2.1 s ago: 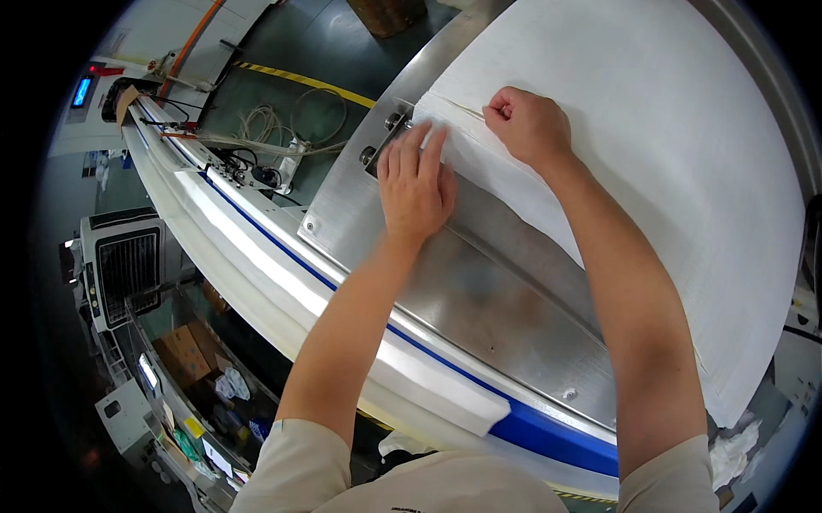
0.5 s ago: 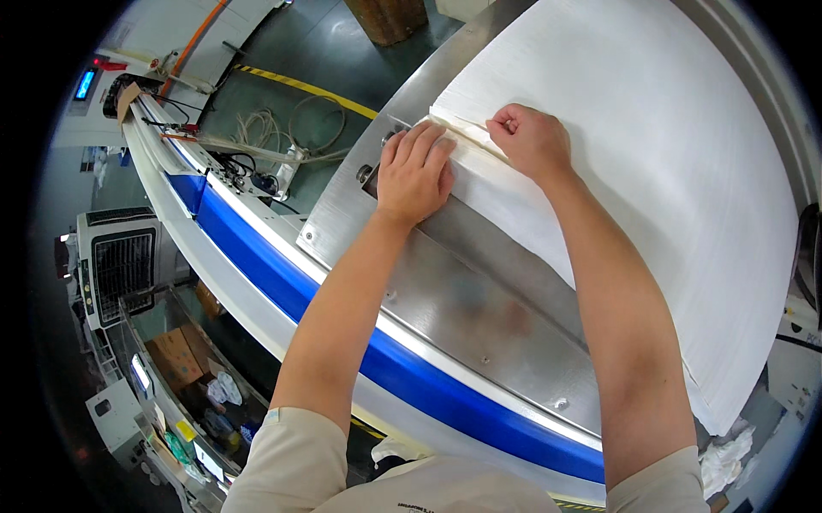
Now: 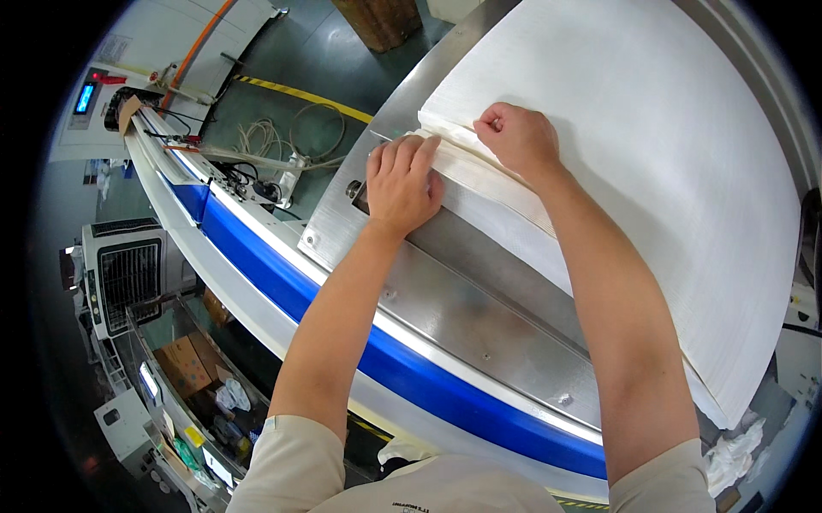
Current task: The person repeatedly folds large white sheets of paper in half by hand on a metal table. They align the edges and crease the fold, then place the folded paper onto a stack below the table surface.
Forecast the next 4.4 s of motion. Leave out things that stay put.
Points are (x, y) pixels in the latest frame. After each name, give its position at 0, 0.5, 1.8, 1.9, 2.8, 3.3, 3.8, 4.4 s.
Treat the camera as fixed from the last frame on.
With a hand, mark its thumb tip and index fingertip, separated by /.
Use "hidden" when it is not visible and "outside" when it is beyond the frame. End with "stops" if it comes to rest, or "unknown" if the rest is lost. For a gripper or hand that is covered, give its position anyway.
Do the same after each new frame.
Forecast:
folded white paper bundle: (533, 209) (537, 219) (610, 342) (617, 337) (514, 440) (493, 428) (461, 403) (461, 403)
left hand: (431, 172)/(438, 139) (428, 176)/(434, 154) (353, 125)/(348, 127) (355, 126)/(360, 124) (274, 308)/(274, 303) (263, 259)/(257, 248) (386, 217)/(379, 193) (450, 225)/(444, 197)
right hand: (481, 125)/(489, 125) (477, 136)/(483, 135) (715, 429)/(716, 426) (718, 434)/(720, 426) (664, 498)/(662, 497) (643, 501)/(650, 492) (648, 452)/(648, 454) (493, 153)/(501, 152)

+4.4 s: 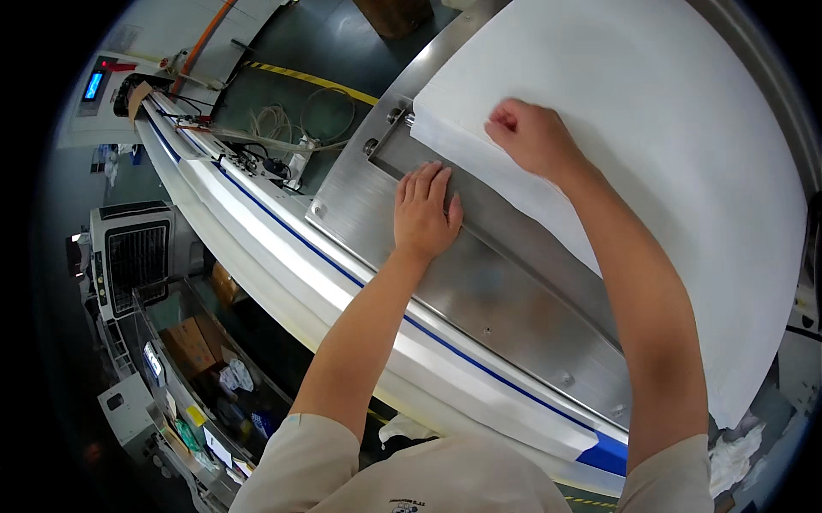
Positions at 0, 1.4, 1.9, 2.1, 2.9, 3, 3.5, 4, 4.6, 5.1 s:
folded white paper bundle: hidden (536, 183) (535, 202) (564, 230) (627, 331) (621, 329) (636, 335) (509, 421) (472, 395) (518, 412)
left hand: (454, 197)/(448, 170) (440, 132)/(440, 107) (427, 148)/(434, 128) (401, 150)/(417, 124) (365, 107)/(367, 108) (346, 101)/(344, 103) (326, 97)/(341, 91) (274, 280)/(281, 275) (265, 233)/(263, 223) (312, 207)/(310, 195)
right hand: (495, 126)/(503, 126) (483, 101)/(489, 104) (485, 130)/(489, 131) (592, 238)/(596, 245) (718, 422)/(719, 417) (717, 415)/(718, 411) (732, 452)/(736, 442) (669, 492)/(669, 487) (652, 494)/(653, 491) (656, 485)/(655, 483)

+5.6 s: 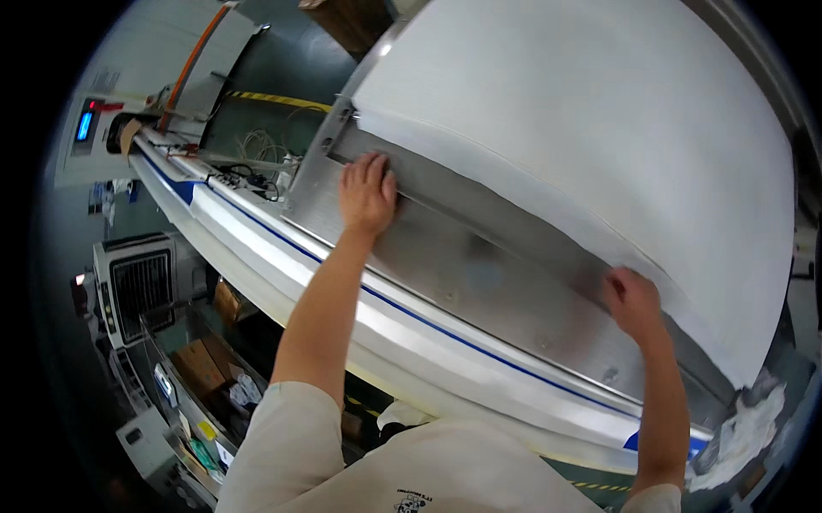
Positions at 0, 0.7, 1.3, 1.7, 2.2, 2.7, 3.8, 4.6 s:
folded white paper bundle: hidden hidden (489, 150) (484, 164) (568, 226) (635, 289) (573, 393) (521, 392)
left hand: (389, 175)/(381, 156) (396, 180)/(388, 159) (388, 122)/(387, 97) (379, 142)/(377, 123) (355, 136)/(375, 117) (338, 110)/(341, 111) (260, 240)/(272, 235) (268, 230)/(265, 221)
right hand: (610, 282)/(611, 281) (418, 93)/(424, 94) (421, 90)/(430, 90) (418, 90)/(425, 91) (675, 282)/(669, 299) (735, 362)/(733, 368) (708, 457)/(708, 449) (677, 480)/(680, 474)

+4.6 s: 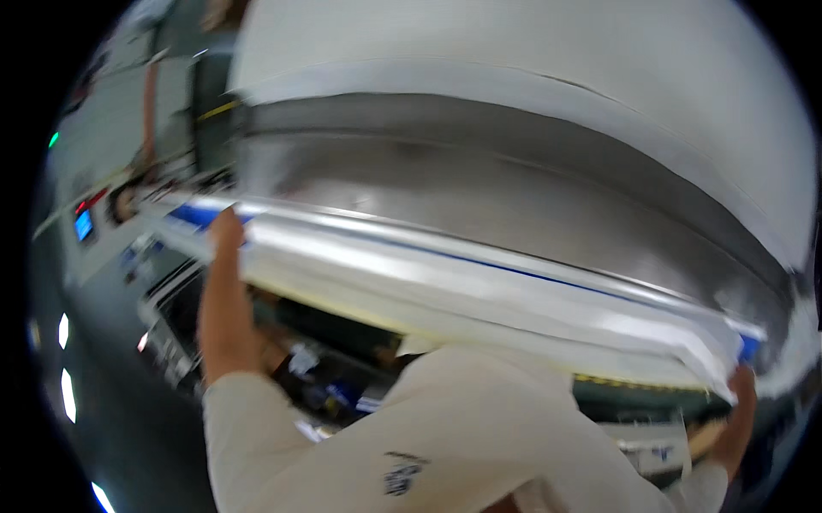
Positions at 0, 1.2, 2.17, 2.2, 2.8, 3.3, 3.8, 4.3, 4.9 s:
folded white paper bundle: (475, 292) (543, 293) (455, 296) (449, 299) (373, 282) (357, 281) (291, 263) stops
left hand: (233, 221)/(230, 215) (274, 166)/(271, 148) (544, 311)/(560, 300) (549, 318)/(565, 306) (522, 320)/(529, 303) (503, 330)/(508, 317) (414, 239)/(408, 219) (299, 128)/(284, 117) (306, 128)/(291, 115)
right hand: (732, 380)/(735, 374) (719, 347)/(730, 340) (622, 325)/(631, 312) (614, 326)/(624, 313) (552, 331)/(563, 313) (534, 273)/(503, 293) (535, 288)/(526, 292) (391, 123)/(402, 120) (271, 58)/(279, 54)

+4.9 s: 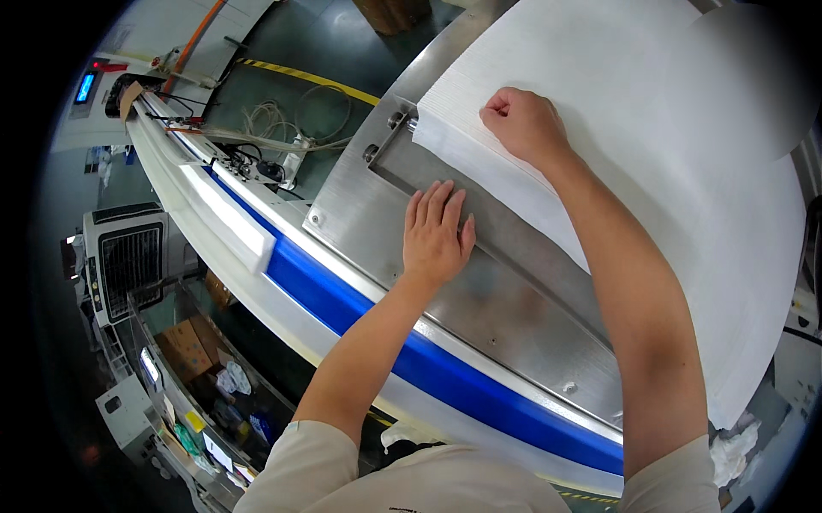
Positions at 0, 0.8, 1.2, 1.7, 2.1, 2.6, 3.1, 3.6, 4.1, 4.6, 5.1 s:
folded white paper bundle: hidden (552, 198) (547, 198) (541, 203) (529, 209) (579, 276) (606, 328) (604, 322) (523, 401) (477, 406) (492, 405)
left hand: (467, 218)/(462, 192) (447, 139)/(450, 112) (449, 138)/(453, 114) (437, 152)/(449, 120) (431, 157)/(440, 132) (399, 154)/(424, 127) (358, 101)/(358, 99) (355, 109)/(363, 105) (270, 240)/(282, 231) (280, 264)/(272, 258) (348, 197)/(348, 179)
right hand: (490, 113)/(494, 114) (497, 108)/(501, 109) (496, 109)/(500, 111) (492, 120)/(500, 116) (497, 126)/(500, 117) (679, 334)/(670, 354) (715, 421)/(717, 419) (719, 439)/(723, 430) (684, 485)/(686, 476) (655, 495)/(656, 493) (644, 495)/(647, 492)

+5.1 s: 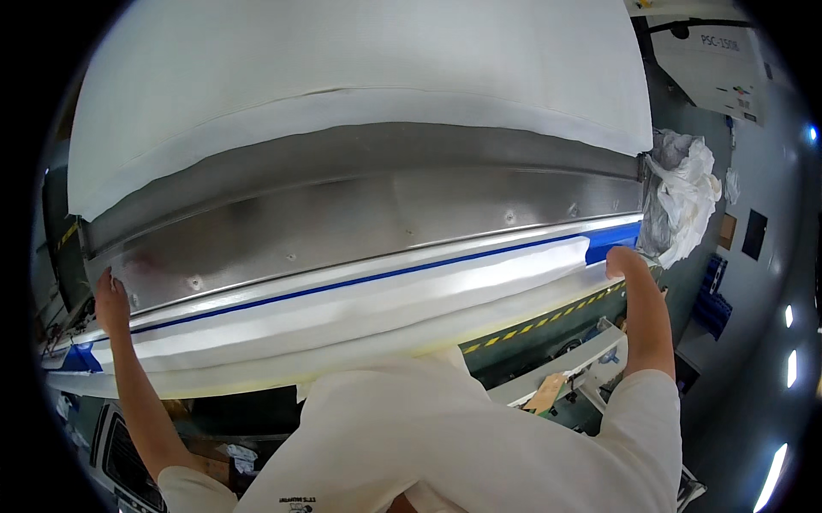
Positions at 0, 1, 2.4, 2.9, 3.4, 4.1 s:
folded white paper bundle: hidden hidden (151, 149) (151, 151) (190, 145) (412, 115)
left hand: (113, 278)/(108, 268) (137, 219)/(122, 207) (99, 195)/(87, 183) (100, 196)/(91, 185) (101, 229)/(95, 198) (80, 217)/(83, 213)
right hand: (611, 274)/(613, 268) (98, 158)/(104, 151) (102, 146)/(108, 141) (101, 147)/(107, 142) (205, 129)/(225, 117) (624, 136)/(624, 137)

